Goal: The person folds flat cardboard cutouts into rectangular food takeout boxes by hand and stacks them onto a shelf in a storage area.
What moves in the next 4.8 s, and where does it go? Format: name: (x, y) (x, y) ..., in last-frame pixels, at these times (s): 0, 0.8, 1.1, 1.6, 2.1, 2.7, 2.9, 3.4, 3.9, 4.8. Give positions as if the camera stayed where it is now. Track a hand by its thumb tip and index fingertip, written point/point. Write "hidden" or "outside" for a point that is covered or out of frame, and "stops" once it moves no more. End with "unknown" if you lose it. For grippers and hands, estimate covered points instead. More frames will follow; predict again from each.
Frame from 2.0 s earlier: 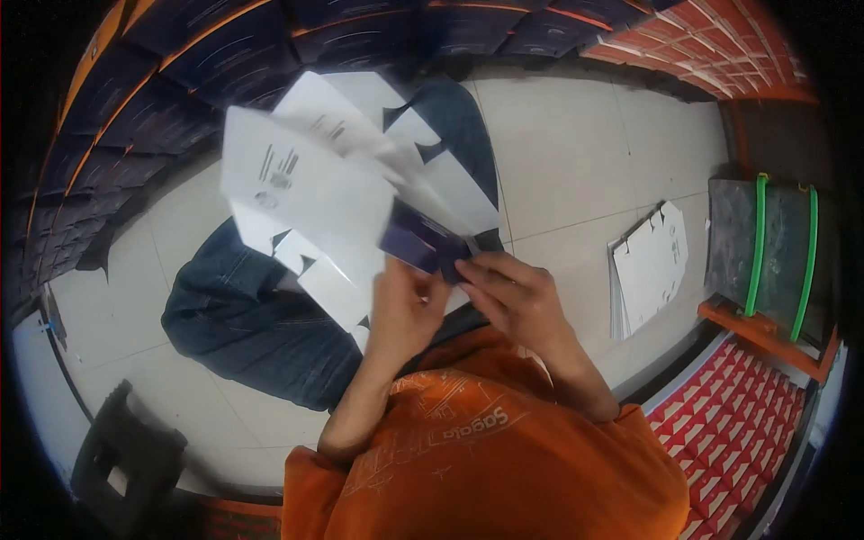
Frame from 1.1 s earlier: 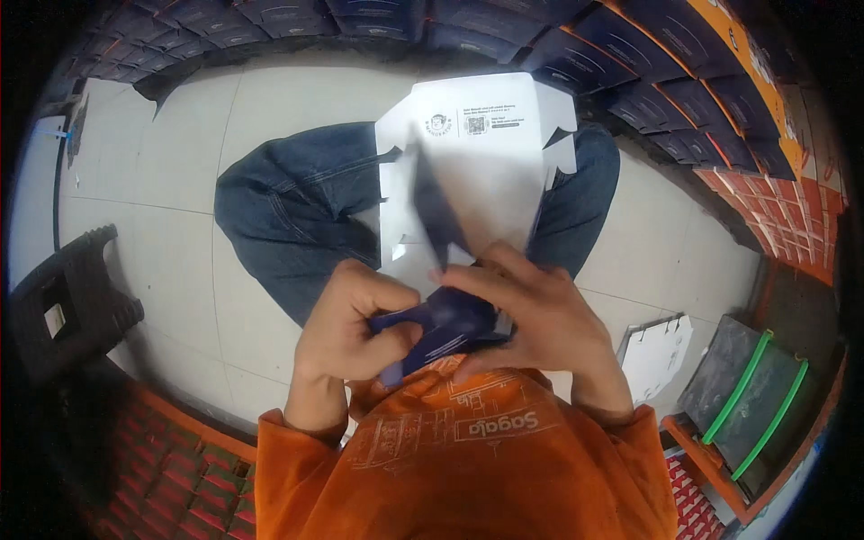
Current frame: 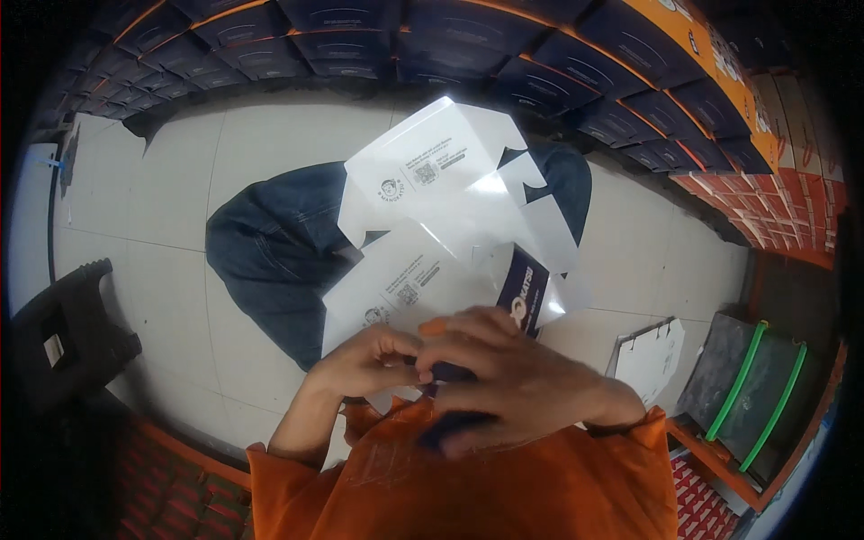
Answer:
navy and orange takeout box: (445, 331) (402, 312) (413, 279) (429, 249) (430, 254) (414, 300) (418, 273) (417, 244) hidden hidden
blue and orange takeout box: (452, 196) (452, 196) (452, 196) (452, 196) (452, 196) (452, 196) (452, 196) (436, 218) (426, 233) (459, 221)
left hand: (424, 378)/(429, 376) (381, 289)/(390, 261) (395, 262)/(408, 241) (424, 250)/(428, 233) (418, 346)/(425, 311) (393, 356)/(390, 229) (411, 348)/(365, 206) (307, 183)/(379, 154) (544, 211)/(477, 173) (503, 251)/(497, 221)
right hand: (463, 455)/(437, 422) (445, 380)/(442, 315) (471, 315)/(472, 289) (469, 254)/(461, 208) (477, 317)/(439, 235) (429, 366)/(405, 285) (448, 328)/(446, 242) (466, 377)/(467, 304) (469, 15)/outside (567, 303)/(575, 287)

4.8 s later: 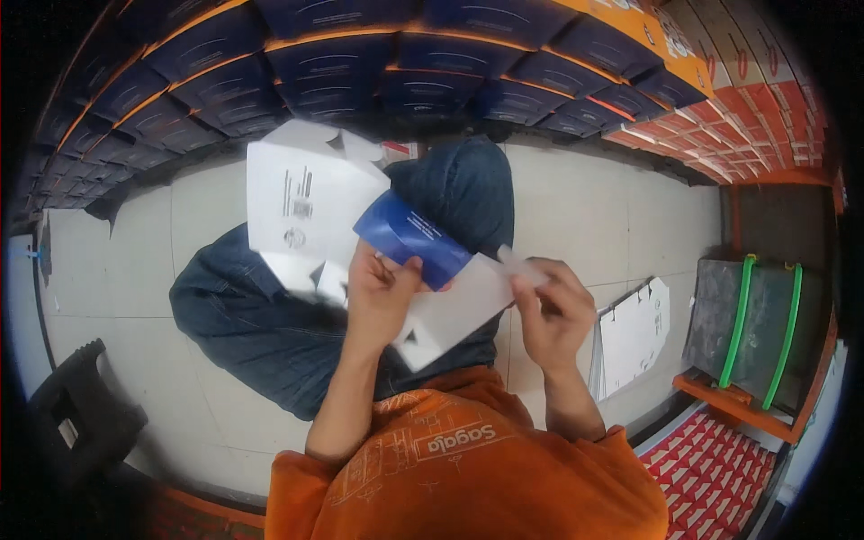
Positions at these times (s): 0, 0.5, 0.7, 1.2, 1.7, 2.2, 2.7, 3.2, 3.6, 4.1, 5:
blue and orange takeout box: (371, 243) (386, 199) (360, 253) (323, 343) (301, 271) (314, 296) (350, 309) (364, 290) (349, 261) (336, 261) (316, 294)
left hand: (422, 260)/(410, 233) (441, 348)/(436, 282) (368, 362)/(374, 350) (326, 363)/(318, 370) (334, 358)/(314, 341) (395, 295)/(399, 292) (324, 292)/(321, 267) (365, 274)/(369, 254) (389, 265)/(368, 233) (358, 242)/(348, 278) (265, 331)/(279, 286)
right hand: (499, 297)/(502, 279) (438, 324)/(477, 303) (373, 345)/(406, 315) (347, 372)/(329, 333) (402, 249)/(365, 140) (395, 256)/(389, 247) (410, 366)/(397, 334) (404, 289)/(398, 261) (400, 276)/(359, 206) (367, 268)/(386, 157) (387, 281)/(388, 274)

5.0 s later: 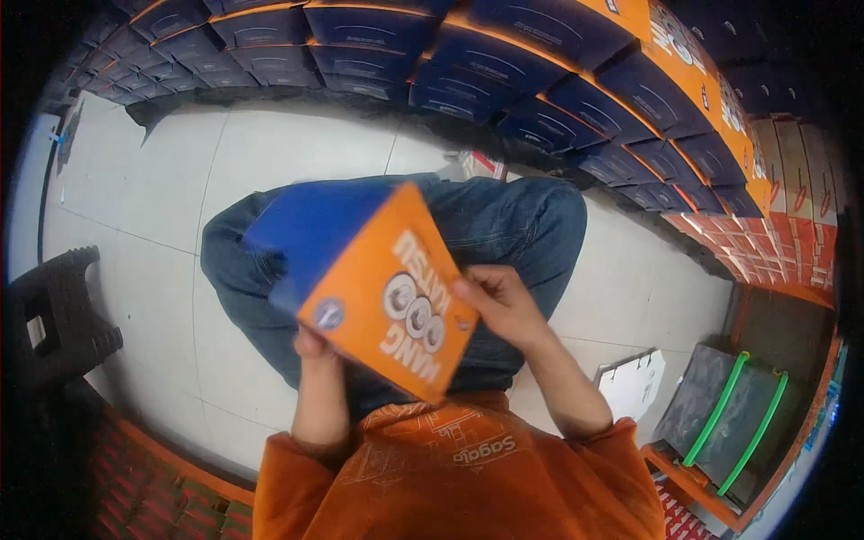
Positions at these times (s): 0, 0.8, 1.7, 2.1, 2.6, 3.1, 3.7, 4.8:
blue and orange takeout box: (378, 283) (429, 358) hidden hidden hidden hidden hidden outside
bundle of flat cardboard cutouts: (630, 386) (630, 386) (630, 386) (610, 393) (609, 391) (603, 390) (660, 364) (624, 320)
left hand: (307, 306)/(323, 260) (385, 336)/(443, 246) (299, 185)/(298, 173) (304, 165)/(297, 153) (311, 186)/(296, 166) (306, 189)/(293, 166) (601, 289)/(607, 230) (605, 291)/(613, 259)
right hand: (454, 292)/(452, 284) (494, 310)/(478, 276) (627, 205)/(664, 190) (587, 415)/(584, 440) (590, 411)/(578, 432) (585, 422)/(578, 446) (637, 434)/(645, 436) (609, 350)/(616, 341)

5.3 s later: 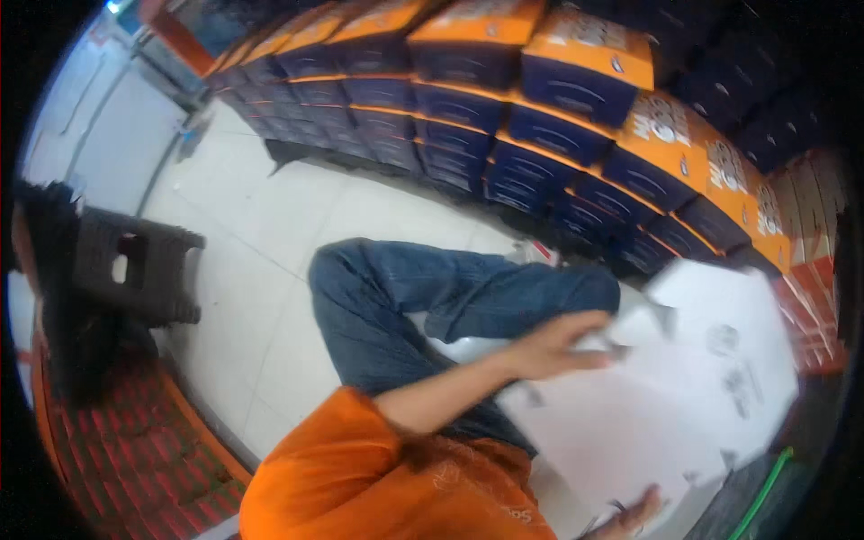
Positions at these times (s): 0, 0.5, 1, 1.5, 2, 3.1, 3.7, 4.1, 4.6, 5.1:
bundle of flat cardboard cutouts: (655, 398) (567, 360) (559, 346) (584, 350) (563, 331) (574, 331) (571, 324) (594, 348) (601, 356) (597, 346)
left hand: (607, 365)/(612, 342) (498, 366)/(504, 349) (480, 348)/(487, 355) (503, 289)/(521, 314) (461, 303)/(505, 317) (543, 247)/(544, 257) (525, 272)/(524, 275) (557, 288)/(572, 258) (528, 235)/(540, 241) (524, 350)/(523, 338)
right hand: (649, 483)/(656, 485) (612, 398)/(611, 399) (622, 396)/(598, 385) (661, 410)/(630, 380) (591, 326)/(612, 346) (679, 342)/(657, 324) (617, 310)/(654, 314) (672, 355)/(639, 335) (661, 414)/(636, 381) (567, 434)/(566, 447)

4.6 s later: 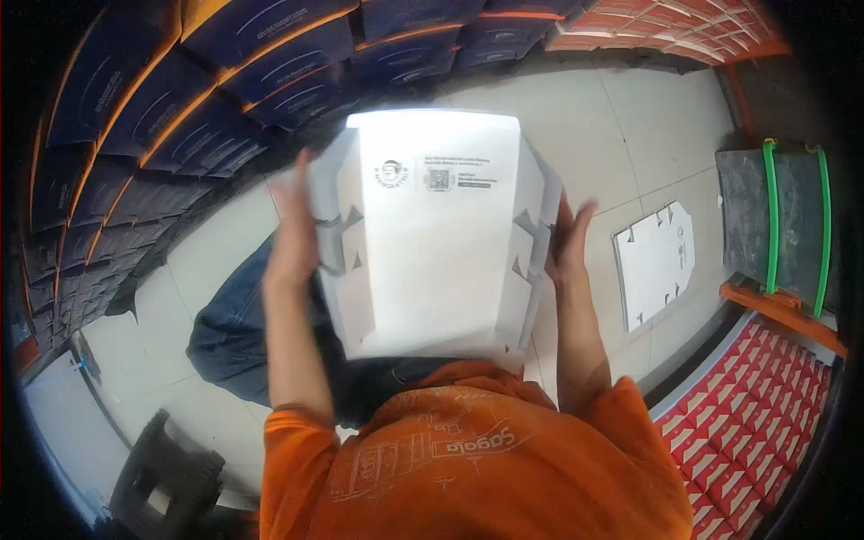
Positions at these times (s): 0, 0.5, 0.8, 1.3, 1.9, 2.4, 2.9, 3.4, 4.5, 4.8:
bundle of flat cardboard cutouts: (435, 240) (451, 196) (439, 212) (442, 206) (447, 264) (442, 262) (428, 208) (424, 193) (446, 338) (448, 334)
left hand: (272, 180)/(310, 154) (382, 271)/(375, 256) (381, 322)/(377, 292) (435, 299)/(385, 273) (391, 394)/(377, 359) (411, 361)/(413, 337) (395, 321)/(397, 297) (441, 249)/(432, 226) (377, 377)/(395, 360) (387, 379)/(393, 357)
right hand: (596, 200)/(542, 179) (512, 290)/(526, 294) (464, 292)/(496, 291) (484, 364)/(491, 325) (506, 331)/(496, 307) (508, 345)/(503, 323) (470, 323)/(470, 284) (443, 244)/(438, 195) (528, 364)/(511, 350) (528, 356)/(514, 341)

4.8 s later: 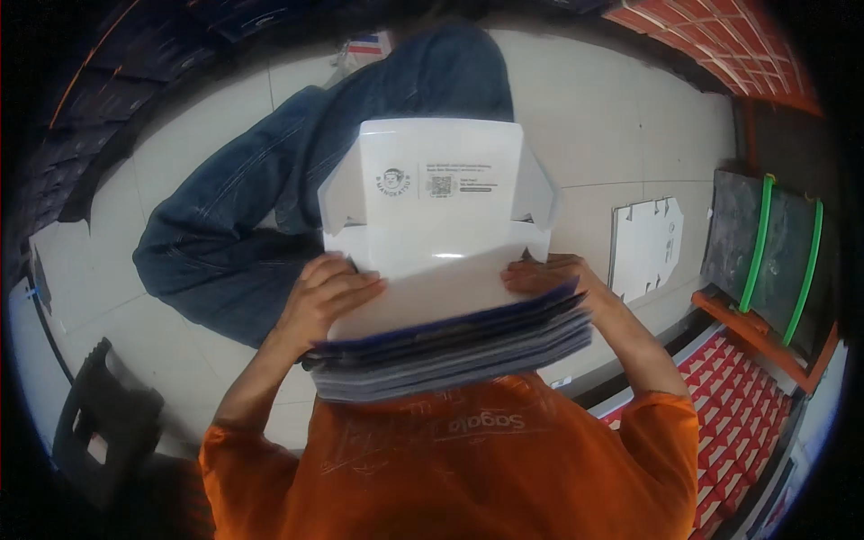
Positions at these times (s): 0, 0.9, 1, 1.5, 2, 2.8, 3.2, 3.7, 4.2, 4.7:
bundle of flat cardboard cutouts: (443, 263) (471, 140) (470, 142) (489, 185) (481, 211) (473, 264) (480, 279) (493, 238) (442, 186) (432, 174)
left hand: (362, 310)/(375, 283) (425, 167)/(398, 177) (415, 185)/(391, 180) (449, 275)/(437, 255) (417, 180)/(393, 155) (452, 167)/(433, 168) (437, 193)/(425, 190) (424, 165)/(450, 129) (333, 78)/(349, 83) (362, 69)/(354, 72)
right hand: (527, 302)/(515, 284) (457, 117)/(463, 60) (458, 131)/(468, 61) (461, 299)/(480, 253) (535, 119)/(568, 100) (447, 295)/(456, 224) (490, 217)/(519, 228) (625, 220)/(587, 169) (542, 88)/(529, 70) (473, 34)/(516, 45)

